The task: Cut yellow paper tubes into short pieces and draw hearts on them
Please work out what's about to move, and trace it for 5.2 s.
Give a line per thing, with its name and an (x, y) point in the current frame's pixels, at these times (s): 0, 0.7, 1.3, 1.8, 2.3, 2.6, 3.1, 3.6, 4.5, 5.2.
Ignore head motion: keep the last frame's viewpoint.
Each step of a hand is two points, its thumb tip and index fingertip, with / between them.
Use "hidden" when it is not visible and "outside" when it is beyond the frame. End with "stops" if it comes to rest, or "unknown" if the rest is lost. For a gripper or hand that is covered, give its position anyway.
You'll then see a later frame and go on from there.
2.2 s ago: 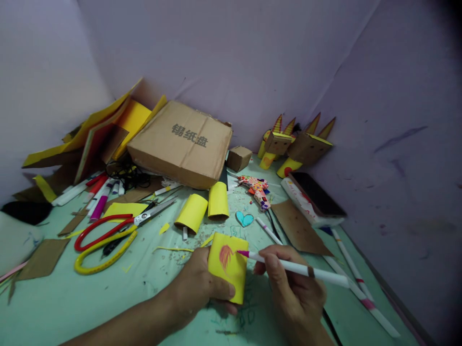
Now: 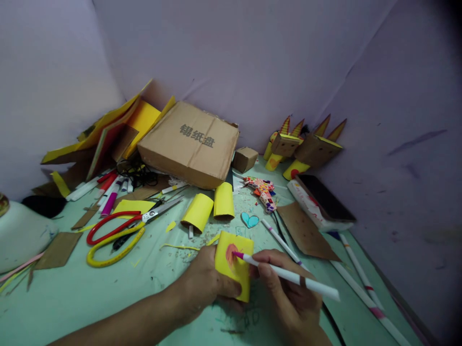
right hand: (264, 264)/(252, 266) (262, 270)/(251, 274) (266, 268)/(255, 283) (266, 264)/(255, 273) (267, 263)/(257, 277) (265, 262)/(254, 262) (267, 260)/(256, 270) (266, 261)/(256, 266) (261, 263)/(253, 276) (261, 266)/(253, 278)

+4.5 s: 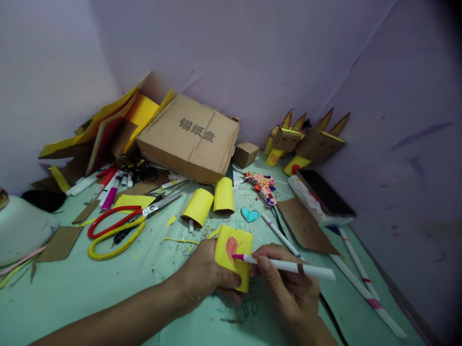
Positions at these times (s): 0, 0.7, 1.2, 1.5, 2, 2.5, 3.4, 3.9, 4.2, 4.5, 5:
right hand: (261, 255)/(253, 269) (261, 259)/(252, 270) (264, 253)/(254, 265) (265, 254)/(255, 262) (263, 256)/(255, 269) (264, 256)/(256, 269) (266, 255)/(256, 260) (265, 252)/(254, 258) (265, 252)/(256, 266) stops

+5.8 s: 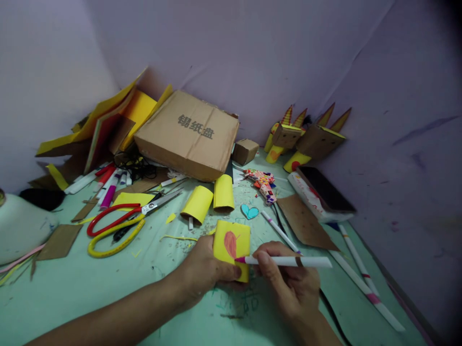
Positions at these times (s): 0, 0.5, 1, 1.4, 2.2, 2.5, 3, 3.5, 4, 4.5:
yellow paper tube piece with pink heart: (232, 250) (233, 251) (234, 253) (233, 253) (234, 253) (232, 251) (230, 245) (230, 245) (228, 244) (225, 241)
white marker with pink tip: (284, 261) (283, 261) (279, 265) (279, 264) (281, 264) (301, 262) (272, 248) (273, 247) (270, 253) (313, 256)
left hand: (247, 276)/(248, 254) (247, 279)/(249, 258) (246, 280)/(247, 259) (246, 280)/(248, 259) (246, 281)/(248, 260) (248, 278)/(247, 249) (247, 271)/(248, 239) (251, 264)/(247, 246) (249, 268)/(246, 244) (245, 260)/(240, 250)
right hand: (261, 251)/(256, 267) (260, 251)/(253, 264) (253, 257)/(245, 256) (254, 257)/(247, 262) (256, 255)/(246, 258) (274, 244)/(266, 238) (247, 248)/(254, 239) (248, 250)/(258, 240) (244, 249)/(253, 240) (291, 241)/(274, 234)

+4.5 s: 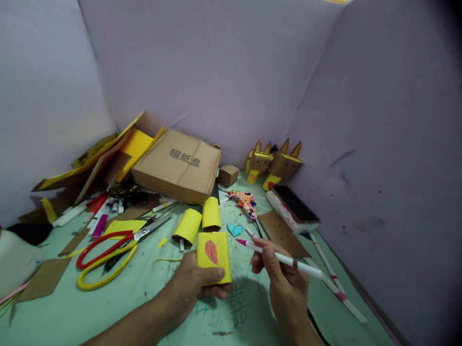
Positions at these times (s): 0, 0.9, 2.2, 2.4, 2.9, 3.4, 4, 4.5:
white marker with pink tip: (280, 258) (266, 280) (257, 286) (261, 283) stops
left hand: (230, 270)/(228, 264) (234, 277)/(232, 265) (237, 276)/(231, 274) (235, 277)/(232, 269) (234, 278)/(232, 270) (234, 279)/(232, 266) stops
right hand: (263, 247)/(252, 244) (249, 268)/(238, 259) (239, 274)/(227, 266) (244, 269)/(231, 261) (243, 270)/(231, 262) (245, 268)/(235, 258) stops

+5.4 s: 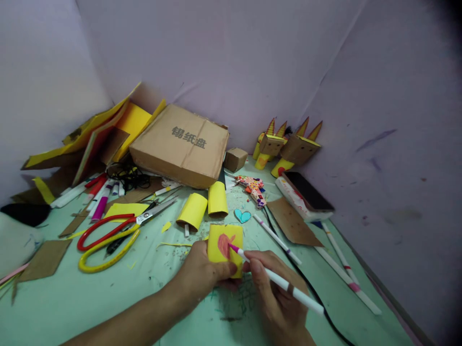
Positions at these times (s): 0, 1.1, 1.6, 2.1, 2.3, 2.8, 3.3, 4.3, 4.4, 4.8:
white marker with pink tip: (275, 278) (282, 273) (285, 273) (283, 273) (283, 274) (284, 273) (282, 273) (284, 271) stops
right hand: (255, 262)/(240, 259) (260, 258)/(251, 248) (262, 255)/(253, 249) (261, 257)/(251, 248) (260, 257)/(250, 249) (260, 257)/(250, 251) (259, 258)/(250, 249) (262, 255)/(253, 250) stops

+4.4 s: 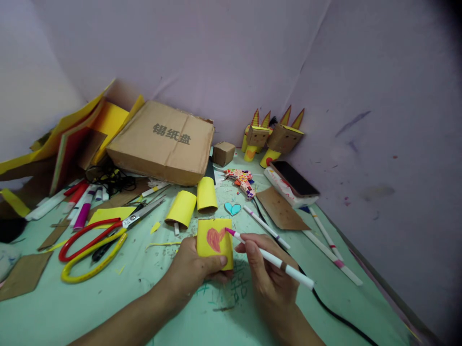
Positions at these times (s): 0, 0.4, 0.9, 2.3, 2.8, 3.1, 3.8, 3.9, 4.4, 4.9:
right hand: (248, 245)/(239, 240) (250, 243)/(242, 240) (253, 242)/(244, 238) (246, 247)/(234, 243) (244, 250)/(232, 247) (253, 247)/(239, 247) stops

